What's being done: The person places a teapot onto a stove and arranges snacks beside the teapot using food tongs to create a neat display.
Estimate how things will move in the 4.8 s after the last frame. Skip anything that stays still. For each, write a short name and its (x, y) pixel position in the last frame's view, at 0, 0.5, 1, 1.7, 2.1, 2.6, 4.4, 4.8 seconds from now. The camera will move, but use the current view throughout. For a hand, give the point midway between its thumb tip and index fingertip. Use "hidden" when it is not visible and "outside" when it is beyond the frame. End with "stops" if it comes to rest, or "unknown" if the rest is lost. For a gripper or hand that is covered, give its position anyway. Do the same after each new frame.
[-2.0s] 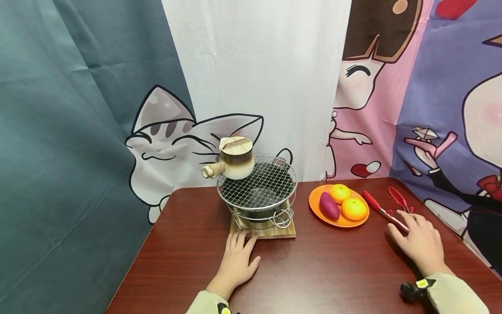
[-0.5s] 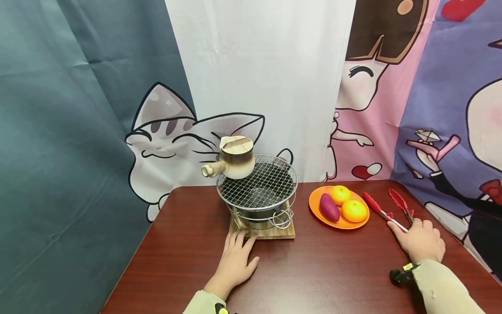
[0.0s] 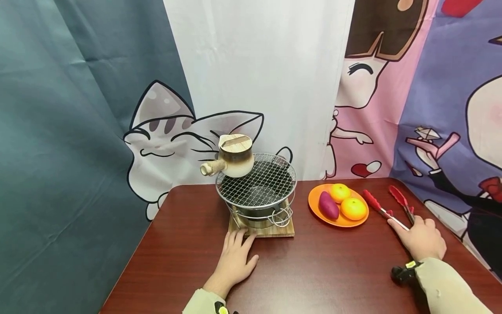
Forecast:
red-tipped metal tongs: (400, 213) (405, 208) (405, 203) (404, 209) (398, 214) (395, 221) (390, 222) (390, 217)
right hand: (407, 223) (413, 219) (412, 214) (414, 217) (407, 223) (402, 229) (400, 230) (399, 225)

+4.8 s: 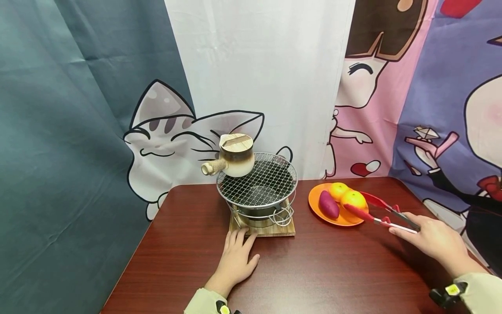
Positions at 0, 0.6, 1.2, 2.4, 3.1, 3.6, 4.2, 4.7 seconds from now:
red-tipped metal tongs: (390, 215) (388, 212) (383, 206) (374, 194) (368, 185) (362, 179) (352, 175) (341, 172)
orange: (354, 202) (350, 198) (346, 192) (336, 181) (331, 174) (325, 168) (316, 164) (305, 163)
right hand: (399, 223) (398, 218) (393, 211) (383, 197) (378, 189) (372, 183) (361, 178) (350, 175)

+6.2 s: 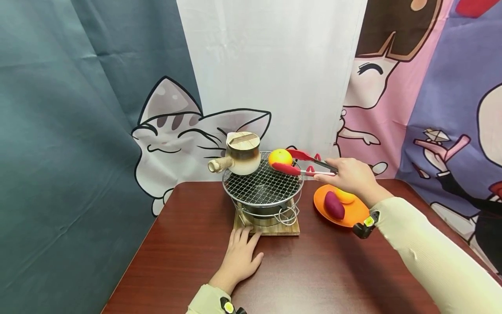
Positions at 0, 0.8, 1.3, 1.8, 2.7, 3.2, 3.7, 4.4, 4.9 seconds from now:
red-tipped metal tongs: (312, 167) (306, 168) (306, 167) (312, 169) (356, 176) (365, 182) (367, 190) (372, 199) (374, 203)
right hand: (321, 168) (314, 169) (315, 170) (322, 171) (364, 181) (375, 188) (377, 195) (381, 204) (381, 208)

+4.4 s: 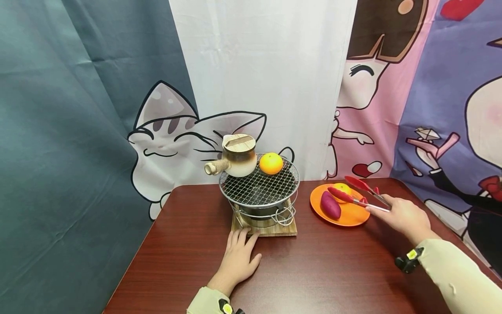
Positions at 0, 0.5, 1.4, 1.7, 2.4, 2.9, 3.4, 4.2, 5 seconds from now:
red-tipped metal tongs: (367, 198) (369, 202) (367, 206) (367, 206) (371, 202) (372, 197) (369, 193) (360, 187) (351, 183)
orange: (341, 192) (341, 192) (341, 192) (341, 192) (344, 188) (344, 183) (339, 179) (329, 174) (315, 170)
right hand: (376, 202) (377, 206) (376, 210) (376, 210) (380, 207) (380, 202) (375, 198) (369, 190) (358, 186)

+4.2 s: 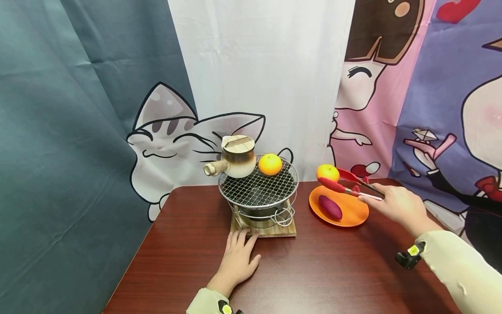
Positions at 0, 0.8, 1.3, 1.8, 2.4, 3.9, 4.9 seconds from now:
red-tipped metal tongs: (358, 188) (349, 184) (343, 183) (336, 184) (325, 185) (318, 189) (355, 190)
orange: (328, 174) (314, 170) (308, 169) (299, 170) (288, 174) (281, 179) (281, 179)
right hand: (367, 190) (356, 186) (353, 185) (345, 186) (335, 189) (327, 191) (364, 192)

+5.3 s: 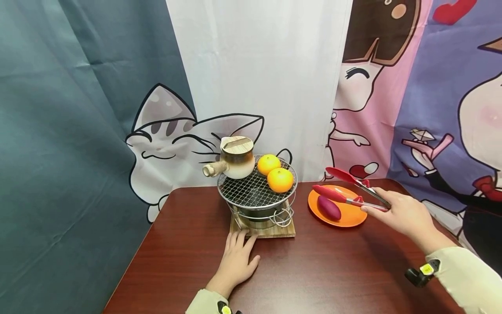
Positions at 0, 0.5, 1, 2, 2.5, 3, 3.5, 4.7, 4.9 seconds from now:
red-tipped metal tongs: (362, 195) (362, 207) (361, 212) (356, 216) (356, 217) (359, 209) (358, 199) (354, 181) (352, 180)
purple sweet potato: (329, 208) (329, 208) (329, 208) (329, 207) (329, 207) (330, 198) (328, 187) (317, 165) (315, 163)
right hand: (370, 198) (370, 210) (367, 217) (365, 222) (365, 223) (366, 214) (366, 204) (364, 185) (362, 184)

